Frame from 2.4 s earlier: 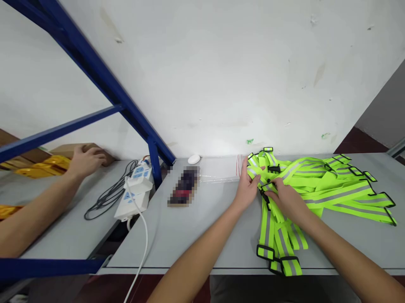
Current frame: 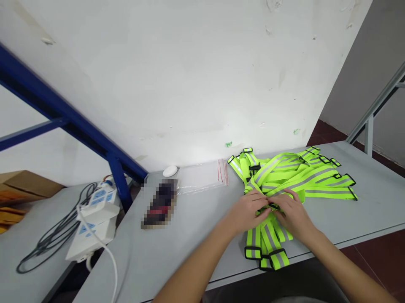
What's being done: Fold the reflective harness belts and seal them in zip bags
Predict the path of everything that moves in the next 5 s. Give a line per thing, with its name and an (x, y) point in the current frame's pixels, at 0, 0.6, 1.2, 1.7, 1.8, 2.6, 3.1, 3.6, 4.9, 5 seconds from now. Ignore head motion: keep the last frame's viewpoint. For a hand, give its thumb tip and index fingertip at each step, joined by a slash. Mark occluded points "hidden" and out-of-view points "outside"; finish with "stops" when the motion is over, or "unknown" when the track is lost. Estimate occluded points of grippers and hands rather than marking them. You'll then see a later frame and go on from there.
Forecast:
neon yellow reflective harness belt: (267, 192) (274, 194) (277, 198) (282, 196) (285, 196) (294, 181) (303, 152) (280, 162) (270, 191) (272, 190)
left hand: (270, 210)/(274, 208) (264, 205)/(272, 190) (277, 207)/(268, 203) (277, 215)/(275, 185) (275, 206)/(278, 185) (301, 186)/(293, 174) unknown
right hand: (277, 205)/(268, 202) (287, 200)/(285, 196) (278, 207)/(278, 195) (292, 197)/(290, 192) (294, 196)/(292, 190) (291, 189)/(299, 184) (307, 140)/(305, 139) (312, 129)/(311, 132) (300, 159)/(304, 157) (299, 157)/(303, 156)

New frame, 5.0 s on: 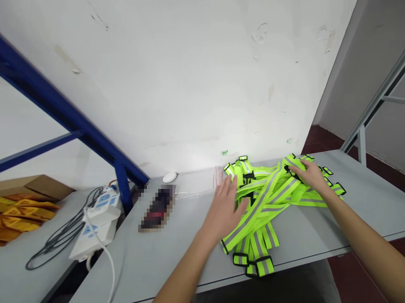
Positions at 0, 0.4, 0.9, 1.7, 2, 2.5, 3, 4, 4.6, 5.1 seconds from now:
neon yellow reflective harness belt: (265, 198) (281, 176) (277, 191) (257, 191) (257, 197) (258, 200) (262, 198) (272, 188) (276, 166) (276, 164)
left hand: (249, 202)/(239, 178) (293, 187)/(284, 175) (269, 193)/(295, 193) (265, 168)/(273, 171) (262, 178)/(275, 182) (250, 225)/(257, 200) (251, 207)/(260, 194) (275, 195)/(276, 184) (264, 175)/(262, 165) (271, 188)/(277, 185)
right hand: (290, 167)/(295, 165) (290, 165)/(291, 164) (278, 162)/(277, 162) (261, 211)/(275, 208) (255, 221)/(261, 214) (255, 219)/(260, 219) (258, 193)/(263, 195) (273, 190)/(267, 173) (281, 170)/(279, 165) (283, 163)/(282, 159)

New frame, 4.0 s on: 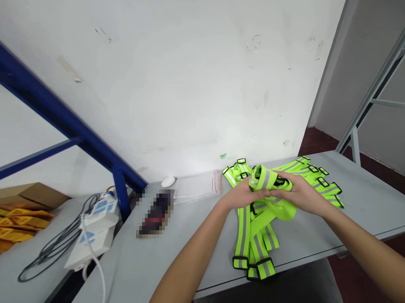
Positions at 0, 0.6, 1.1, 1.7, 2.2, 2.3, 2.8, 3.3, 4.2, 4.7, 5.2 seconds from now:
neon yellow reflective harness belt: (269, 189) (272, 168) (273, 165) (273, 169) (273, 171) (266, 175) (255, 188) (259, 190) (263, 183) (253, 214) (251, 198)
left hand: (272, 196)/(274, 185) (262, 176)/(259, 166) (269, 189)/(274, 185) (277, 192)/(251, 161) (261, 199)/(270, 194) (258, 202)/(270, 192) (249, 207)/(255, 193) (269, 176)/(269, 170) (269, 190)/(265, 177) (250, 182)/(267, 186) (251, 184)/(258, 181)
right hand: (270, 191)/(264, 174) (277, 171)/(276, 166) (278, 164)/(278, 161) (276, 167)/(276, 166) (283, 161)/(282, 161) (283, 160)/(283, 158) (275, 169)/(272, 168) (268, 174)/(270, 173) (269, 178)/(270, 178) (265, 228)/(251, 221) (252, 221)/(263, 218)

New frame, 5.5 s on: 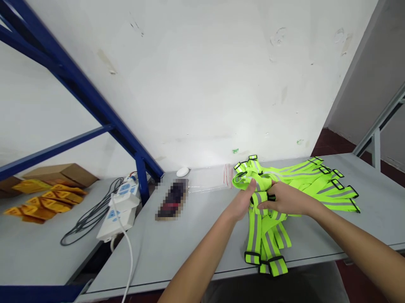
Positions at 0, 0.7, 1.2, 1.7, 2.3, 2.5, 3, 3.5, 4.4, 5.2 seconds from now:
neon yellow reflective harness belt: (261, 190) (257, 187) (258, 190) (262, 195) (258, 178) (252, 182) (254, 182) (252, 177) (250, 179) (260, 174)
left hand: (260, 182)/(273, 184) (254, 182)/(254, 171) (261, 194)/(262, 181) (268, 205)/(274, 195) (263, 188)/(258, 177) (255, 181)/(254, 174) (249, 182)/(250, 173) (236, 171)/(245, 167) (236, 173)/(240, 171) (257, 180)/(255, 176)
right hand: (259, 206)/(276, 208) (274, 172)/(276, 168) (266, 185)/(267, 178) unknown

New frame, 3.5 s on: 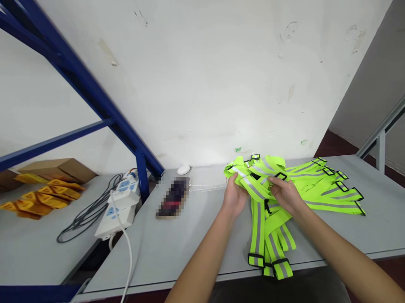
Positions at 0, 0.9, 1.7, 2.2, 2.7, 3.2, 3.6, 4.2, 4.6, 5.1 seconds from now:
neon yellow reflective harness belt: (256, 177) (254, 178) (264, 174) (263, 175) (258, 176) (257, 178) (261, 182) (273, 196) (277, 201) (277, 204)
left hand: (241, 170)/(249, 166) (240, 172)/(243, 170) (262, 180)/(259, 175) (255, 175)/(255, 171) (261, 182)/(257, 176) (255, 178)/(251, 173) (264, 195)/(269, 190) (287, 226)/(288, 200) (272, 197)/(277, 192) (271, 195)/(274, 188)
right hand: (269, 177)/(270, 177) (260, 171)/(258, 170) (275, 167)/(269, 167) (266, 173)/(265, 169) (269, 174)/(264, 173) (270, 172)/(285, 156) (270, 200)/(266, 178) (296, 198)/(289, 189) (300, 212)/(294, 201) (295, 238)/(284, 211)

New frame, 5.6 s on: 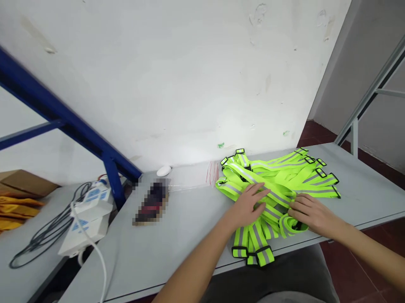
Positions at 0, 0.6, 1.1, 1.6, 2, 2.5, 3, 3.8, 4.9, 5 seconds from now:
neon yellow reflective harness belt: (267, 200) (275, 202) (277, 201) (274, 201) (270, 200) (264, 188) (246, 137) (271, 204) (271, 201) (271, 201)
left hand: (265, 204)/(272, 191) (272, 220)/(275, 192) (247, 196)/(262, 182) (296, 233)/(300, 200) (306, 212)/(297, 200) (230, 159)/(230, 161) (198, 105)/(205, 98) (246, 186)/(244, 194) (277, 242)/(283, 219) (277, 238)/(283, 218)
right hand: (299, 212)/(286, 215) (310, 213)/(294, 209) (319, 207)/(307, 203) (313, 206)/(302, 193) (302, 199)/(293, 196) (312, 173)/(308, 181) (301, 105)/(294, 114) (309, 196)/(307, 205) (301, 200)/(300, 193) (290, 204)/(291, 189)

